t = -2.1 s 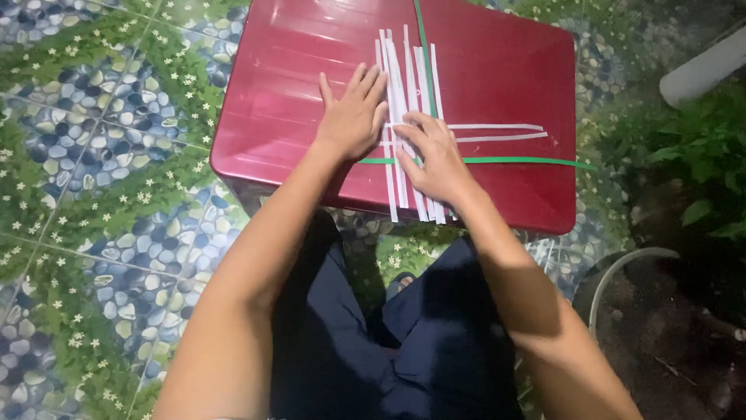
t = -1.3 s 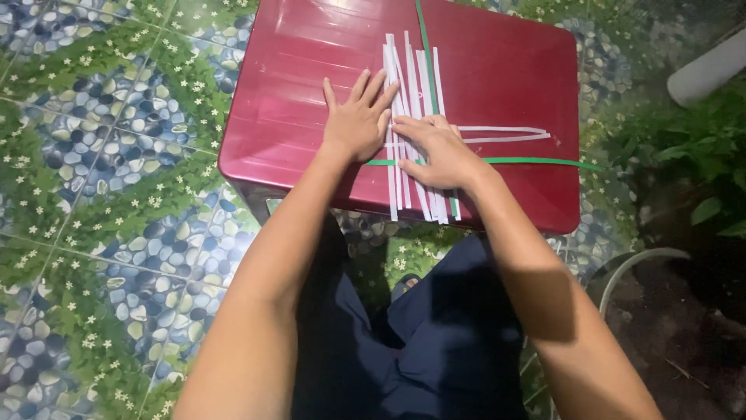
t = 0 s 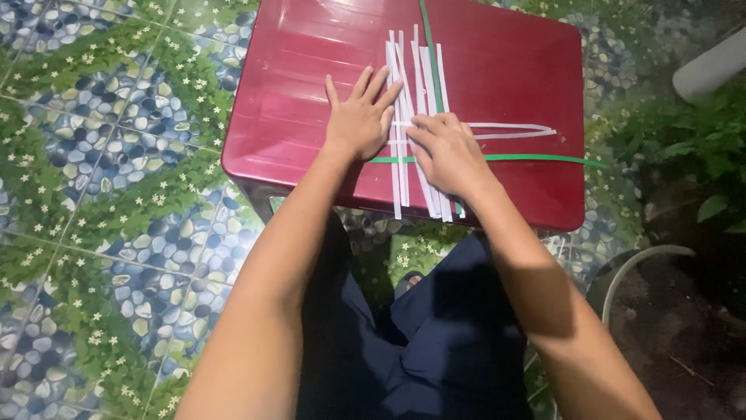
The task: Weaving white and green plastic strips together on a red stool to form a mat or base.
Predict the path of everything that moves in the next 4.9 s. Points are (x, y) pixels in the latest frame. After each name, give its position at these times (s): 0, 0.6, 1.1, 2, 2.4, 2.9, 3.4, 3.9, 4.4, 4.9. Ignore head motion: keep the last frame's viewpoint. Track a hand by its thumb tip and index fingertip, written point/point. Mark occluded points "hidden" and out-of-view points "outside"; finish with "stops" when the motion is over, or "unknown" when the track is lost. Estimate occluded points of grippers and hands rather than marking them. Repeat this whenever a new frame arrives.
right hand: (415, 147)/(406, 132) (416, 148)/(408, 133) (413, 147)/(408, 132) (427, 151)/(418, 118) (424, 155)/(411, 116) (417, 151)/(414, 103) (415, 147)/(416, 95) (431, 149)/(425, 107) (419, 150)/(423, 95) (432, 152)/(431, 101)

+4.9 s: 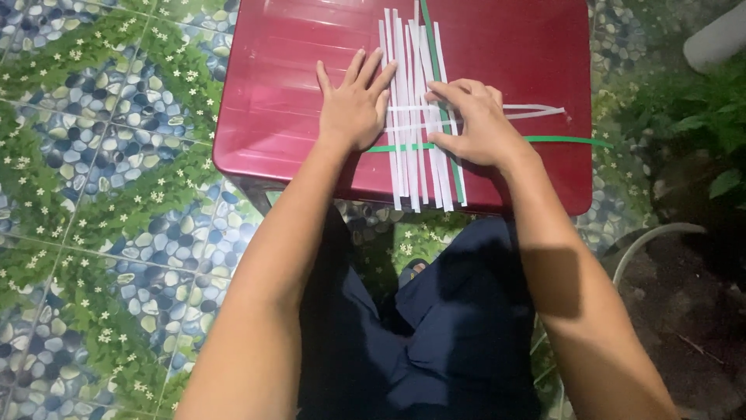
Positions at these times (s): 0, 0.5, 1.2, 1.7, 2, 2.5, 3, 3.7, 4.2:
right hand: (430, 139)/(428, 84) (424, 138)/(425, 80) (424, 146)/(421, 92) (424, 147)/(425, 92) (434, 139)/(434, 88) (435, 136)/(434, 85) (442, 143)/(439, 94) (436, 139)/(442, 76) (437, 138)/(446, 72)

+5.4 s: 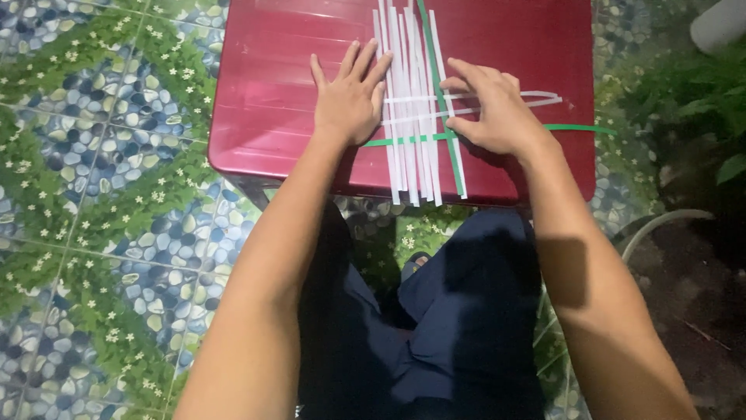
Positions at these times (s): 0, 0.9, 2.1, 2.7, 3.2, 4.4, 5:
white plastic strip: (450, 106) (450, 106) (450, 105) (449, 104) (449, 104) (440, 86) (440, 86)
left hand: (382, 84)/(390, 53) (384, 83)/(391, 51) (383, 81)/(390, 49) (383, 82)/(390, 49) (383, 82)/(392, 50) (352, 51)/outside (459, 205)/(450, 152)
right hand: (449, 123)/(448, 61) (439, 130)/(441, 66) (447, 125)/(447, 64) (450, 124)/(451, 64) (451, 122)/(458, 63) (413, 124)/(407, 108) (432, 122)/(418, 100)

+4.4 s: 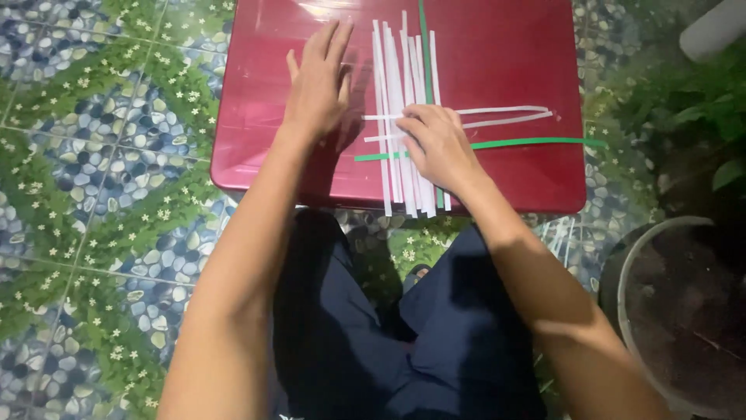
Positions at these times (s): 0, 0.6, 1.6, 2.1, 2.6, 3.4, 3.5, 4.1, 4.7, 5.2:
white plastic strip: (459, 112) (459, 112) (446, 119) (444, 119) (439, 120) (438, 119) (438, 119) (446, 122) stops
left hand: (345, 74)/(350, 19) (452, 217)/(441, 167) (447, 228)/(436, 178) (447, 232)/(449, 198) stops
right hand: (406, 140)/(399, 126) (424, 138)/(409, 118) (422, 143)/(401, 116) (417, 147)/(399, 114) (415, 164)/(394, 114) (416, 155)/(393, 113) (415, 155)/(392, 112) (420, 149)/(407, 110) (420, 155)/(405, 111) (416, 158)/(405, 115)

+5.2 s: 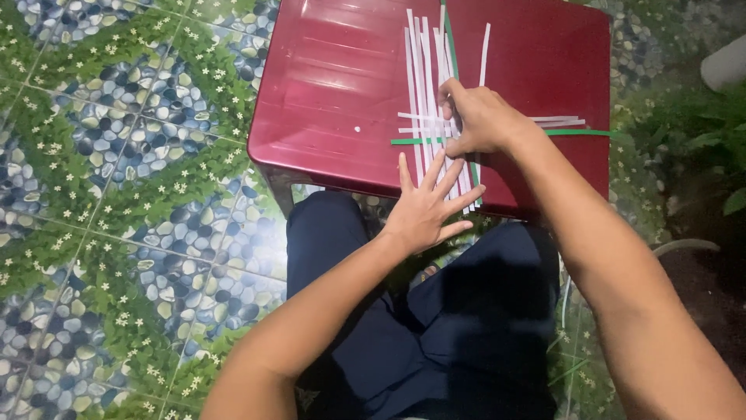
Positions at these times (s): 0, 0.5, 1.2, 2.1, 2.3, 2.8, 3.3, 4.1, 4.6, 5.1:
green plastic strip: (509, 134) (510, 131) (509, 132) (512, 132) (510, 134) (508, 138) (512, 149) stops
right hand: (452, 149)/(446, 106) (453, 146)/(448, 109) (454, 148)/(457, 111) (454, 146)/(459, 112) (450, 147)/(448, 119) (428, 151)/(425, 119) (430, 145)/(429, 120) (419, 142)/(429, 123) (401, 130)/(428, 118) (403, 136)/(429, 120)

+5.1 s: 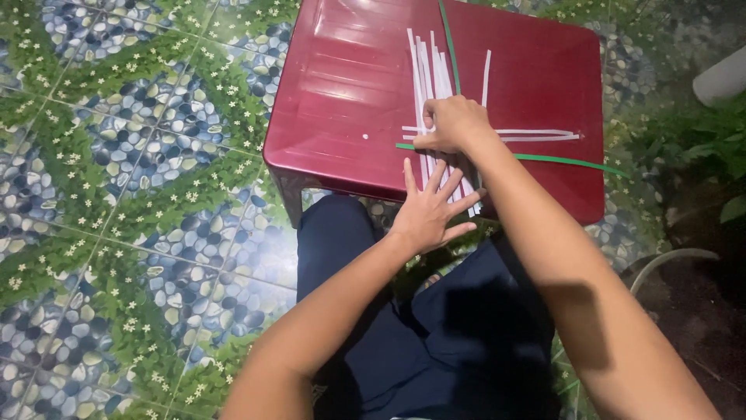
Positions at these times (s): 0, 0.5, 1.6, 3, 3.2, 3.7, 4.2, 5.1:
bunch of white plastic strips: (437, 124) (436, 123) (454, 123) (444, 126) stops
white plastic strip: (484, 104) (484, 104) (484, 104) (480, 131) stops
left hand: (476, 227)/(478, 196) (473, 226)/(482, 193) (499, 219)/(498, 162) (479, 161)/(475, 125) (479, 160)/(475, 123) (479, 162)/(475, 125) (490, 188)/(478, 126) (491, 185)/(476, 122)
right hand: (409, 144)/(433, 130) (419, 139)/(430, 128) (567, 213)/(570, 205) (478, 170)/(478, 129) (477, 169)/(474, 127) (483, 167)/(479, 134) (485, 167)/(483, 129) (486, 155)/(482, 128)

